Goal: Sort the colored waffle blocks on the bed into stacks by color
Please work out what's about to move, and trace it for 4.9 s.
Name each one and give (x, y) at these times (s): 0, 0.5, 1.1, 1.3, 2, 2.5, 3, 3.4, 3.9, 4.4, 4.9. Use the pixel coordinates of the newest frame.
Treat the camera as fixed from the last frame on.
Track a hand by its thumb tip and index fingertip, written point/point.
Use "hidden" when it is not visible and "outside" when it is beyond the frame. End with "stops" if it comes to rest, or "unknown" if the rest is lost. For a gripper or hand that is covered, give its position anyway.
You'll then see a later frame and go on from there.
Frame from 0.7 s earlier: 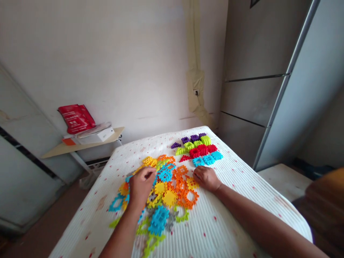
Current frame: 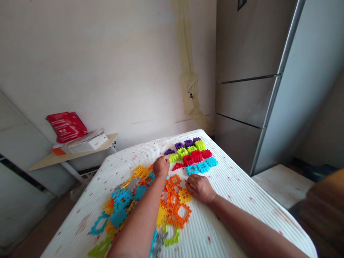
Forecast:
lime green square frame block: (171, 235) (171, 235) (171, 235) (171, 235) (166, 207) (161, 187) (160, 187) (157, 192) (153, 188) (164, 174) (181, 151)
left hand: (167, 160)/(169, 161) (168, 160)/(170, 161) (165, 182)/(169, 183) (167, 231)/(169, 235) (159, 208)/(163, 210) (156, 189)/(157, 193) (156, 191)/(158, 190) (152, 193)/(154, 190) (151, 194)/(150, 196) (147, 192)/(148, 190) (141, 192)/(143, 192)
right hand: (188, 183)/(190, 188) (187, 183)/(189, 188) (188, 183)/(189, 187) (188, 183)/(188, 187) (188, 183)/(189, 187) (180, 184)/(179, 183) (160, 195)/(162, 183) (163, 198)/(156, 185) (161, 195)/(160, 186) (164, 180)/(165, 172) (181, 152)/(185, 150)

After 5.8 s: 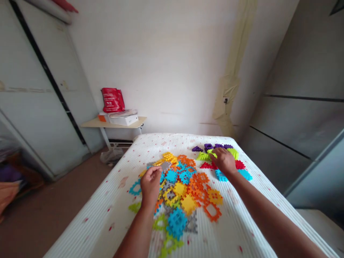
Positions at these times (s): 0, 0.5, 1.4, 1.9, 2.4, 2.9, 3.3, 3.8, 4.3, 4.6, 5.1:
lime green triangular waffle block: (135, 208) (135, 208) (140, 202) (174, 179) (200, 180) (203, 173) (201, 154) stops
left hand: (161, 169)/(161, 169) (139, 188)/(141, 186) (131, 207)/(133, 202) (171, 180)/(170, 177) (193, 185)/(193, 183) (194, 178)/(196, 177) (197, 157)/(198, 157) (198, 156)/(198, 157) (198, 156)/(198, 156) (199, 158)/(197, 155) (198, 160)/(197, 158)
right hand: (212, 154)/(213, 155) (221, 192)/(219, 191) (218, 189)/(219, 195) (211, 184)/(208, 180) (206, 185)/(204, 181) (214, 184)/(212, 176) (231, 186)/(227, 188) stops

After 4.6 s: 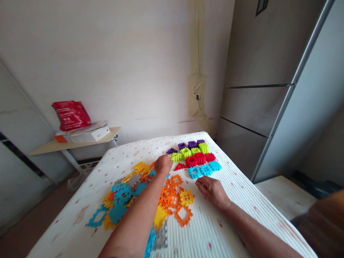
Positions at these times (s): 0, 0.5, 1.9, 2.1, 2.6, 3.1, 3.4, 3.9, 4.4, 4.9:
lime green square waffle block: (123, 239) (123, 239) (123, 239) (123, 239) (123, 239) (123, 239) (123, 239) (133, 224) (131, 211) (143, 197)
left hand: (171, 161)/(170, 158) (171, 163)/(171, 161) (168, 163)/(169, 160) (157, 164)/(160, 162) (102, 206)/(107, 202) (128, 231)/(142, 223) (136, 225)/(145, 214) (139, 220)/(145, 219) (136, 215)/(141, 210) (150, 200)/(151, 194)
right hand: (198, 183)/(197, 188) (197, 183)/(197, 187) (197, 183)/(197, 188) (197, 185)/(197, 190) (194, 189)/(193, 190) (156, 224)/(153, 223) (156, 222)/(155, 220) (157, 219)/(157, 220) (158, 213)/(155, 215) (157, 193)/(158, 190)

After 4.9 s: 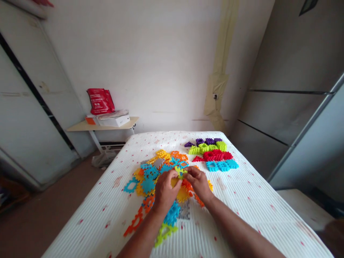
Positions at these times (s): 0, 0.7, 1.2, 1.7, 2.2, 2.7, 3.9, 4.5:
lime green square waffle block: (180, 172) (174, 174) (174, 173) (197, 147) (198, 146) (197, 146) (202, 147) (202, 147)
lime green triangular waffle block: (157, 215) (157, 215) (157, 215) (157, 215) (157, 215) (157, 215) (154, 217) (156, 190)
left hand: (177, 179)/(177, 174) (171, 179)/(171, 178) (172, 179)/(171, 179) (168, 177)/(166, 172) (167, 177)/(165, 174) (167, 178)/(165, 174) (152, 222)/(155, 215) (150, 196)/(152, 191)
right hand: (184, 174)/(183, 173) (181, 178)/(180, 171) (180, 177)/(178, 170) (197, 149)/(196, 145) (197, 148)/(196, 145) (196, 148)/(196, 145) (208, 180)/(206, 181) (205, 179)/(203, 183)

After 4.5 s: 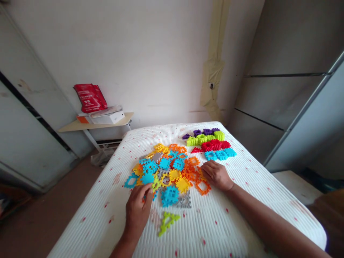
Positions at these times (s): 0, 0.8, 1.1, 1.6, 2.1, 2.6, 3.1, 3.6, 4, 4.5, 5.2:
lime green triangular waffle block: (156, 183) (176, 168) (180, 171) (192, 177) (190, 137) (191, 139) stops
lime green triangular waffle block: (168, 221) (168, 221) (168, 221) (168, 221) (168, 221) (168, 221) (168, 221) (168, 221) (168, 221) (167, 218) (177, 170)
left hand: (151, 190)/(153, 184) (176, 172)/(170, 160) (174, 174)/(175, 167) (181, 179)/(185, 180) (183, 140)/(184, 141) (187, 140)/(187, 142) (187, 140)/(187, 142) (185, 141)/(185, 142) (172, 195)/(171, 199) (160, 226)/(162, 217) (171, 172)/(170, 172)
right hand: (204, 169)/(203, 172) (181, 167)/(177, 167) (183, 168)/(179, 168) (192, 169)/(188, 171) (218, 168)/(215, 172) (218, 169)/(214, 171) (218, 169)/(214, 171) (218, 169)/(214, 172) stops

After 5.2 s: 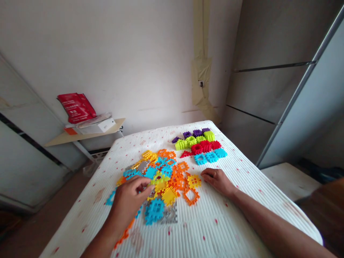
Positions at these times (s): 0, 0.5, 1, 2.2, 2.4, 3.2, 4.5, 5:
lime green triangular waffle block: (159, 183) (178, 143) stops
blue square waffle block: (154, 211) (154, 211) (154, 211) (154, 211) (154, 211) (154, 211) (175, 227) (174, 227)
gray square waffle block: (170, 214) (170, 214) (170, 214) (170, 214) (170, 214) (170, 214) (181, 240) (181, 242)
yellow lattice square block: (194, 181) (194, 181) (194, 181) (194, 181) (194, 181) hidden (199, 195) (197, 198)
left hand: (151, 186)/(151, 185) (176, 144)/(175, 145) (176, 144)/(175, 144) (146, 157)/(146, 157) (122, 175)/(123, 175) (123, 194)/(126, 185) (111, 195)/(117, 184) (114, 192)/(121, 183)
right hand: (204, 175)/(201, 178) (204, 176)/(200, 179) (204, 176)/(201, 179) (203, 176)/(201, 179) (203, 177)/(201, 178) (160, 193)/(159, 181) (160, 214)/(161, 202) (142, 201)/(141, 193)

